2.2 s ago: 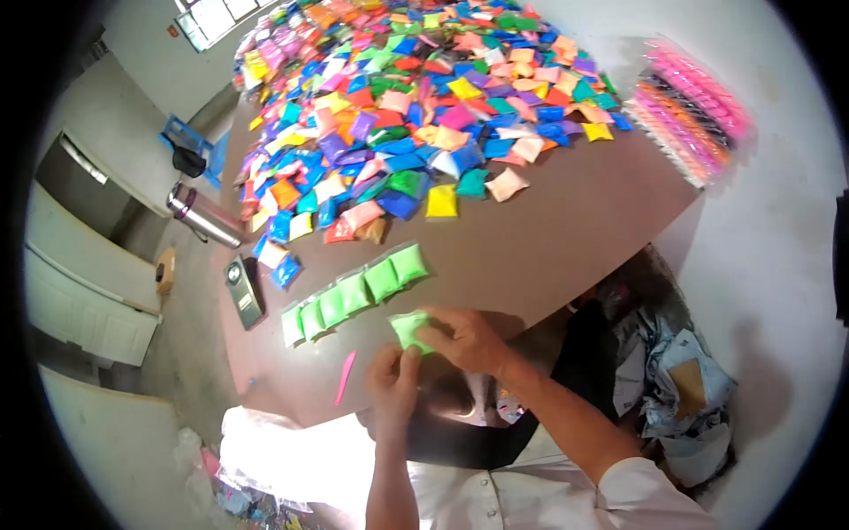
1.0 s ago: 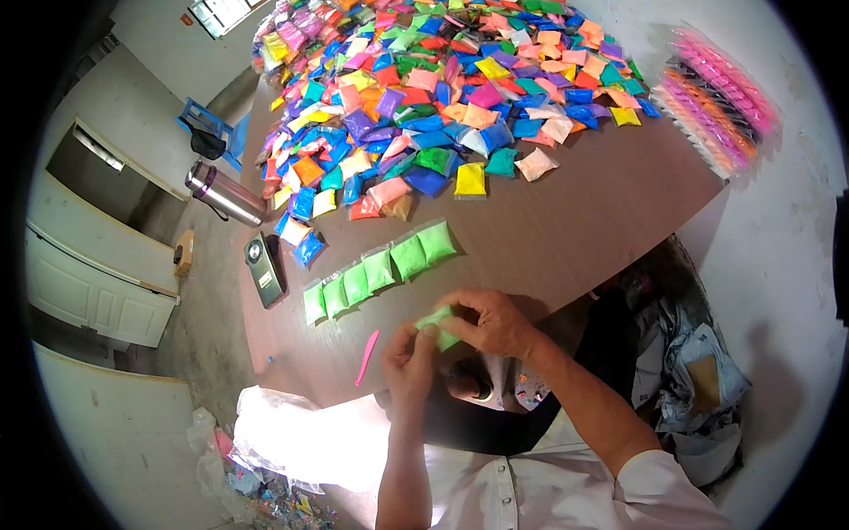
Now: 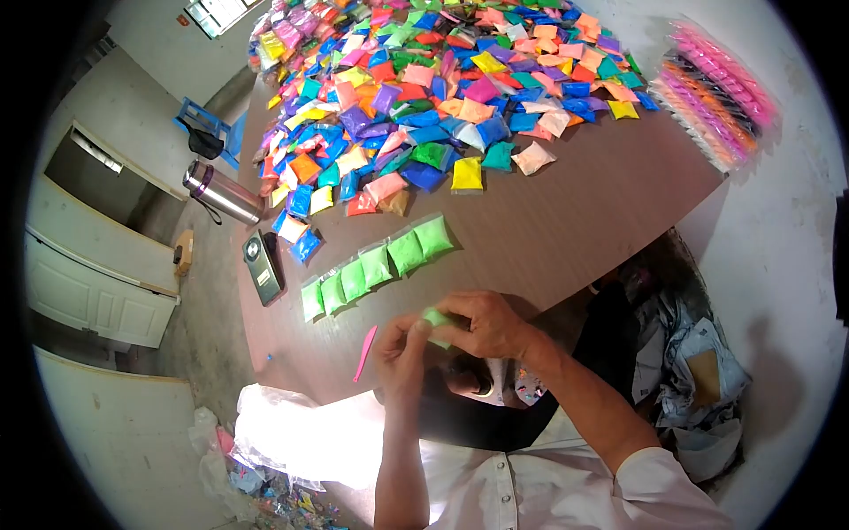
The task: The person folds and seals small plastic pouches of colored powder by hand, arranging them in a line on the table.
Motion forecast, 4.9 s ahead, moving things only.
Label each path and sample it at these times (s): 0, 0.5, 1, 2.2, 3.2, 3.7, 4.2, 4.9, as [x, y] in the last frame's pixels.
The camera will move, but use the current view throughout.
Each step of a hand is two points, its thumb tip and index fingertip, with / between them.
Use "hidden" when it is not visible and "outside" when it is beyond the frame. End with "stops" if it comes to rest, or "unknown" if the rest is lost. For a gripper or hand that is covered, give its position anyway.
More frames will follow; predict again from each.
light green powder pouch: [438, 325] [448, 331] [437, 331] [439, 305] [402, 320] [315, 344] [328, 339] [377, 305]
left hand: [423, 323]/[425, 320] [425, 323]/[430, 324] [409, 322]/[422, 325] [407, 322]/[418, 321] [411, 351]/[388, 335] [327, 360]/[312, 352] [334, 352]/[323, 343] [383, 327]/[373, 314]
right hand: [439, 333]/[440, 316] [441, 340]/[437, 324] [437, 340]/[437, 320] [446, 315]/[441, 305] [407, 334]/[406, 323] [425, 328]/[422, 312] [474, 298]/[470, 282] [476, 300]/[471, 287]

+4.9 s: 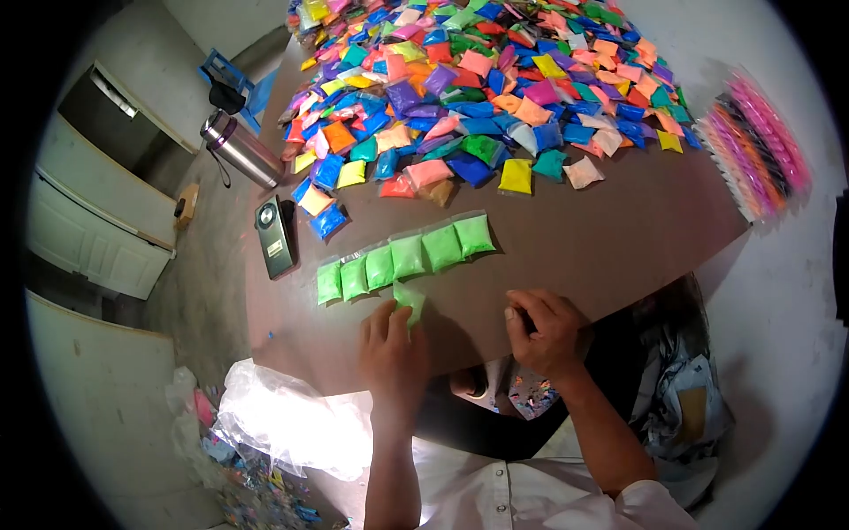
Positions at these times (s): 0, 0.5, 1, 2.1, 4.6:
light green powder pouch: [409, 301] [444, 288] [410, 271] [327, 278] [327, 282]
left hand: [412, 326]/[404, 310] [448, 316]/[445, 299] [417, 306]/[404, 290] [328, 290]/[314, 282] [321, 338]/[336, 348]
right hand: [516, 310]/[514, 296] [517, 312]/[515, 297] [516, 314]/[514, 301] [515, 311]/[513, 300] [374, 32]/[381, 39]

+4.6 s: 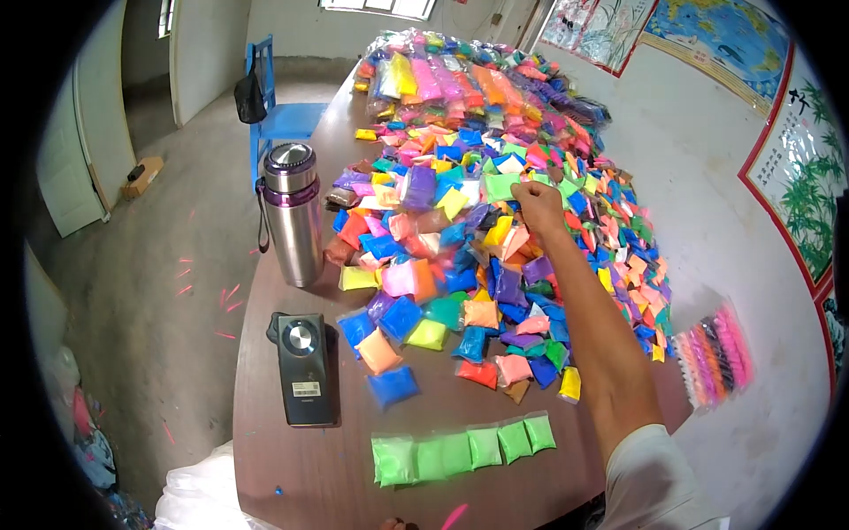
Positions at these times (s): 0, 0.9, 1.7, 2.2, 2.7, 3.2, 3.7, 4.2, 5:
light green powder pouch: [501, 187] [508, 485] [548, 509] [550, 513] [543, 521] [545, 515] [556, 511] [539, 514] [538, 518]
left hand: outside outside/[464, 524] [544, 508]/[539, 507] [540, 509]/[533, 508] [534, 510]/[529, 515] [544, 514]/[536, 516] [559, 515]/[552, 516] [532, 513]/[526, 507] [533, 510]/[525, 514]
right hand: [510, 184]/[509, 194] [535, 477]/[523, 476] [555, 504]/[550, 497] [557, 512]/[548, 503] [551, 521]/[543, 511] [557, 516]/[549, 508] [563, 508]/[553, 501] [552, 514]/[550, 503] [550, 518]/[541, 506]

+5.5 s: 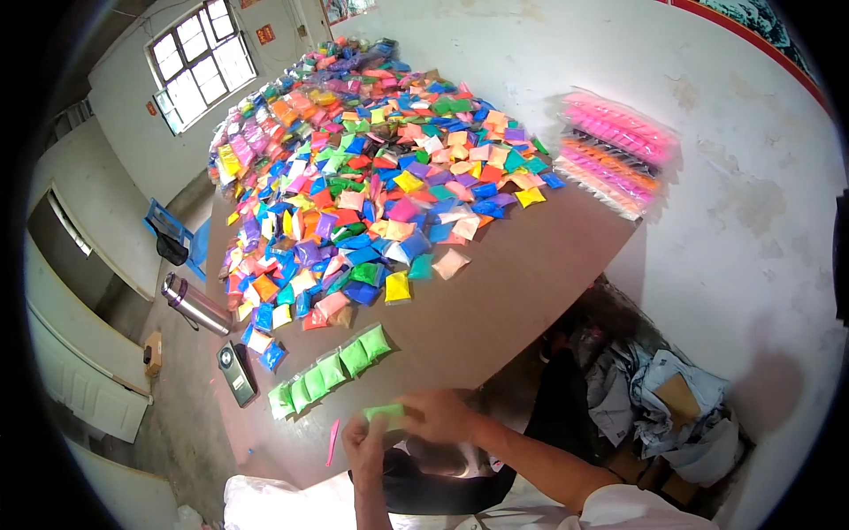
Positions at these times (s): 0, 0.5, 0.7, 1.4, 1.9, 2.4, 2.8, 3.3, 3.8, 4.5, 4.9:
light green powder pouch: [385, 415] [386, 410] [388, 408] [399, 414] [399, 417] [395, 411] [399, 410] [401, 404] [401, 416] [445, 442] [462, 463]
left hand: [384, 413]/[388, 410] [382, 417]/[386, 409] [383, 415]/[386, 410] [387, 417]/[387, 416] [395, 417]/[392, 412] [387, 417]/[388, 411] [385, 419]/[390, 417] [386, 417]/[393, 415] [376, 417]/[389, 423] [429, 447]/[429, 445] [458, 463]/[448, 460]
right hand: [399, 419]/[395, 405] [401, 416]/[398, 400] [400, 415]/[398, 398] [404, 415]/[399, 404] [401, 410]/[398, 406] [404, 406]/[399, 399] [404, 413]/[401, 402] [406, 404]/[404, 395] [406, 419]/[402, 404] [455, 457]/[449, 437] [469, 477]/[469, 466]

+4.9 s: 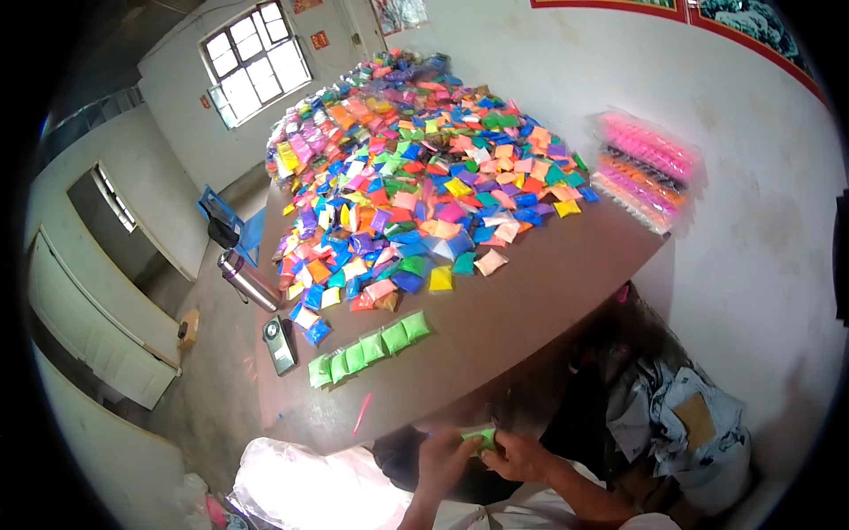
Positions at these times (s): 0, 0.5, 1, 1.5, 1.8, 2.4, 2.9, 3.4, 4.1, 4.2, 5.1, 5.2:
light green powder pouch: [479, 440] [477, 430] [481, 424] [474, 409] [448, 386] [439, 390] [438, 386] [441, 390] [436, 383] stops
left hand: [475, 440]/[467, 438] [470, 434]/[467, 438] [474, 428]/[471, 425] [470, 418]/[468, 412] [451, 398]/[447, 397] [426, 385]/[428, 386] [422, 381]/[425, 382] [426, 385]/[426, 384] [422, 380]/[423, 380] stops
right hand: [483, 452]/[485, 443] [486, 436]/[484, 431] [487, 424]/[484, 418] [480, 405]/[478, 392] [459, 390]/[455, 379] [445, 381]/[441, 375] [442, 383]/[438, 374] [444, 382]/[441, 377] [441, 386]/[442, 378] [444, 387]/[445, 379] [444, 390]/[445, 387] [444, 389]/[444, 387]

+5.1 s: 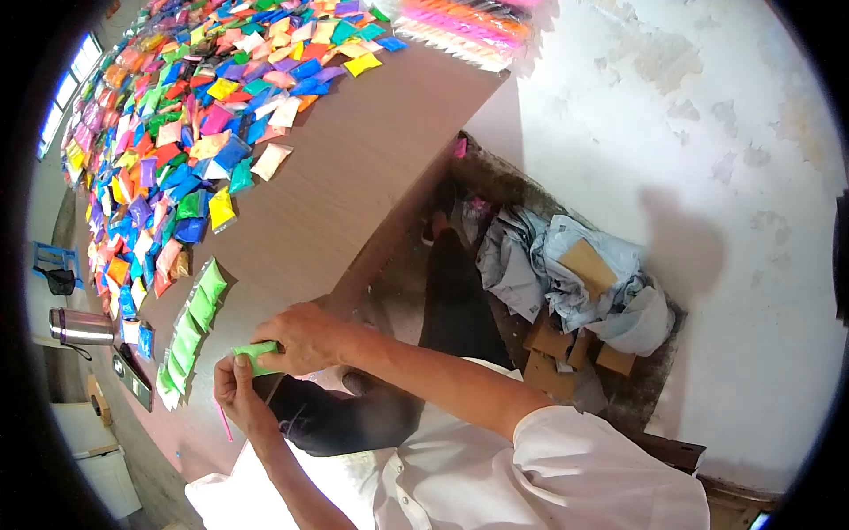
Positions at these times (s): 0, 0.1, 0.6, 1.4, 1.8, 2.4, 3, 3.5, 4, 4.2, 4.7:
light green powder pouch: [257, 358] [254, 356] [258, 357] [250, 348] [255, 347] [254, 344] [250, 341] [249, 334] [246, 333] [245, 334] [255, 346]
left hand: [238, 356]/[244, 357] [237, 353]/[246, 357] [240, 354]/[247, 356] [240, 356]/[242, 347] [242, 352]/[240, 342] [251, 355]/[243, 340] [259, 355]/[245, 340] [267, 355]/[252, 340] [261, 354]/[250, 339] [259, 356]/[250, 342] [256, 356]/[255, 347]
right hand: [267, 358]/[270, 350] [268, 356]/[270, 350] [266, 355]/[264, 346] [262, 349]/[259, 337] [258, 343]/[257, 334] [256, 337]/[254, 328] [257, 340]/[254, 329] [262, 344]/[256, 326] [261, 344]/[258, 325] [261, 343]/[259, 323] [261, 345]/[261, 332]

